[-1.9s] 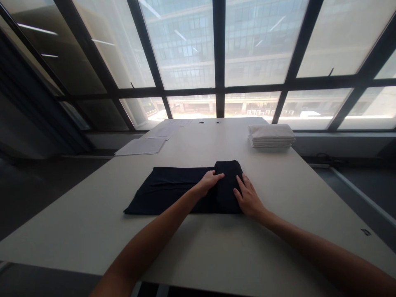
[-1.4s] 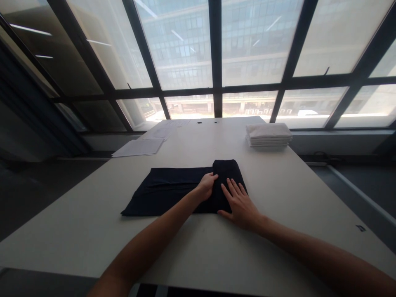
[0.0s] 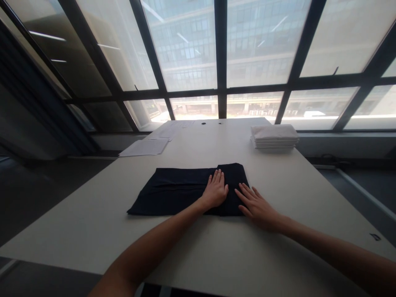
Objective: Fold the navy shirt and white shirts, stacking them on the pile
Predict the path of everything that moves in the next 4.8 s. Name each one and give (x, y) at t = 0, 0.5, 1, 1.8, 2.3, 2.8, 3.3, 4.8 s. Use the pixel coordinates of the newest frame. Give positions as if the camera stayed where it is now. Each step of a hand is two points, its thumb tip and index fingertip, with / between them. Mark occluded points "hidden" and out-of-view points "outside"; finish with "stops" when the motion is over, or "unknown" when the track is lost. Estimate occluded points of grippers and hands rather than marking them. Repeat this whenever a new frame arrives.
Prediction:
navy shirt: (191, 191) (194, 192) (199, 193) (197, 192) (199, 193) (197, 193) (197, 192) (221, 195)
left hand: (228, 185)/(227, 173) (215, 177)/(213, 168) (157, 181)/(156, 176) (164, 176)/(167, 168) (148, 182)/(144, 185) (158, 189)/(153, 189) (160, 182)/(159, 174) (219, 189)/(219, 178)
right hand: (238, 205)/(234, 190) (216, 180)/(218, 171) (216, 183)/(218, 172) (217, 183)/(219, 173) (217, 183)/(218, 173) (217, 183)/(219, 173) (217, 183)/(219, 173) (232, 184)/(232, 183)

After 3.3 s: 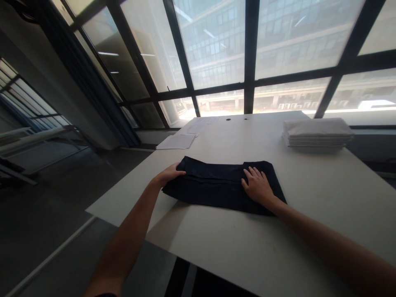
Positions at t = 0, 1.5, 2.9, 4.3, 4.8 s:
navy shirt: (223, 186) (247, 192) (246, 191) (226, 194) (226, 198)
left hand: (189, 172)/(188, 166) (245, 185)/(245, 175) (247, 184)/(247, 170) (212, 159)/(218, 165) (208, 174)/(211, 171)
right hand: (243, 179)/(244, 169) (260, 182)/(259, 181) (262, 170)/(262, 162) (226, 175)/(222, 173) (226, 177)/(225, 168)

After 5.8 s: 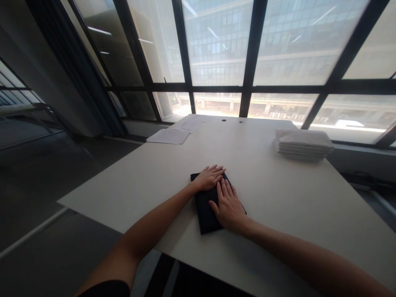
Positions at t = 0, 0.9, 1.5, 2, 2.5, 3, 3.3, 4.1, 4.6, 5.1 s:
navy shirt: (215, 202) (225, 188) (226, 190) (227, 190) (228, 193) (246, 185) (271, 167) (300, 132) stops
left hand: (221, 177)/(226, 170) (222, 172)/(226, 168) (219, 174)/(220, 167) (198, 174)/(200, 171) (212, 186)/(213, 185) (230, 181)/(230, 176) (255, 162)/(253, 154) (285, 127)/(281, 122) (275, 129)/(273, 124) (239, 159)/(237, 153)
right hand: (210, 203)/(216, 183) (236, 206)/(232, 208) (233, 179)/(240, 171) (262, 180)/(258, 178) (248, 187)/(248, 191) (267, 186)/(264, 178) (295, 170)/(293, 162) (322, 130)/(328, 125) (325, 133)/(333, 123) (261, 160)/(261, 154)

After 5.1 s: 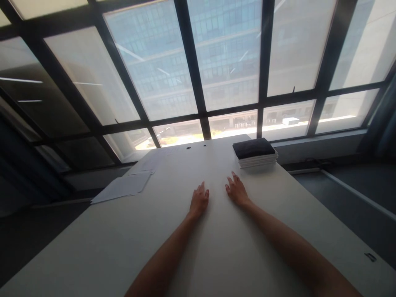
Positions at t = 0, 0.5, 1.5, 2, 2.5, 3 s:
navy shirt: (254, 148) (254, 148) (254, 148) (254, 148) (253, 148) (236, 158)
pile of white shirts: (257, 162) (257, 162) (257, 162) (257, 162) (256, 160) (241, 172)
left hand: (207, 192)/(205, 184) (215, 205)/(217, 198) (217, 209)/(218, 200) (222, 186)/(218, 178) (246, 170)/(237, 158) (231, 181)/(228, 176)
right hand: (227, 185)/(227, 178) (222, 201)/(221, 195) (223, 203)/(220, 197) (267, 177)/(270, 173) unknown

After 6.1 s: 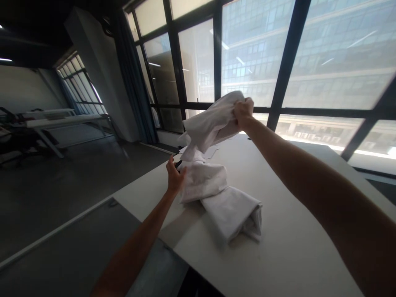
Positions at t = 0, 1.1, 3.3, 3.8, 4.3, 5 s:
pile of white shirts: (213, 177) (227, 171) (203, 170) (216, 170) (205, 169) (211, 172)
left hand: (186, 167)/(172, 156) (217, 167)/(219, 167) (196, 193)/(194, 181) (191, 164)/(194, 166) (189, 132)/(191, 133) (220, 183)/(224, 174)
right hand: (235, 105)/(234, 104) (242, 125)/(244, 138) (222, 129)/(221, 131) unknown

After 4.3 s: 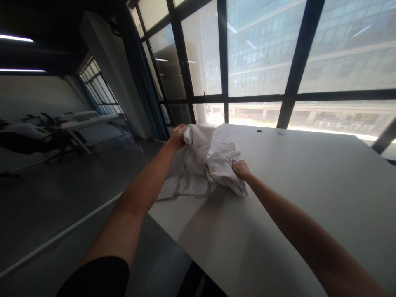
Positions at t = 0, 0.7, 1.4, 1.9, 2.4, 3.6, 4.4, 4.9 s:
pile of white shirts: (204, 165) (204, 170) (229, 173) (226, 172) (226, 172) (226, 172) (226, 172) (214, 162)
left hand: (192, 127)/(194, 127) (224, 178)/(228, 169) (238, 182)/(238, 185) (280, 189)/(280, 184) (276, 182)/(279, 177) (273, 182)/(275, 175) (241, 151)/(242, 148) (231, 142)/(229, 139)
right hand: (233, 162)/(234, 165) (235, 177)/(241, 166) (272, 204)/(265, 198) (322, 198)/(322, 192) (320, 193)/(320, 184) (323, 195)/(320, 188) stops

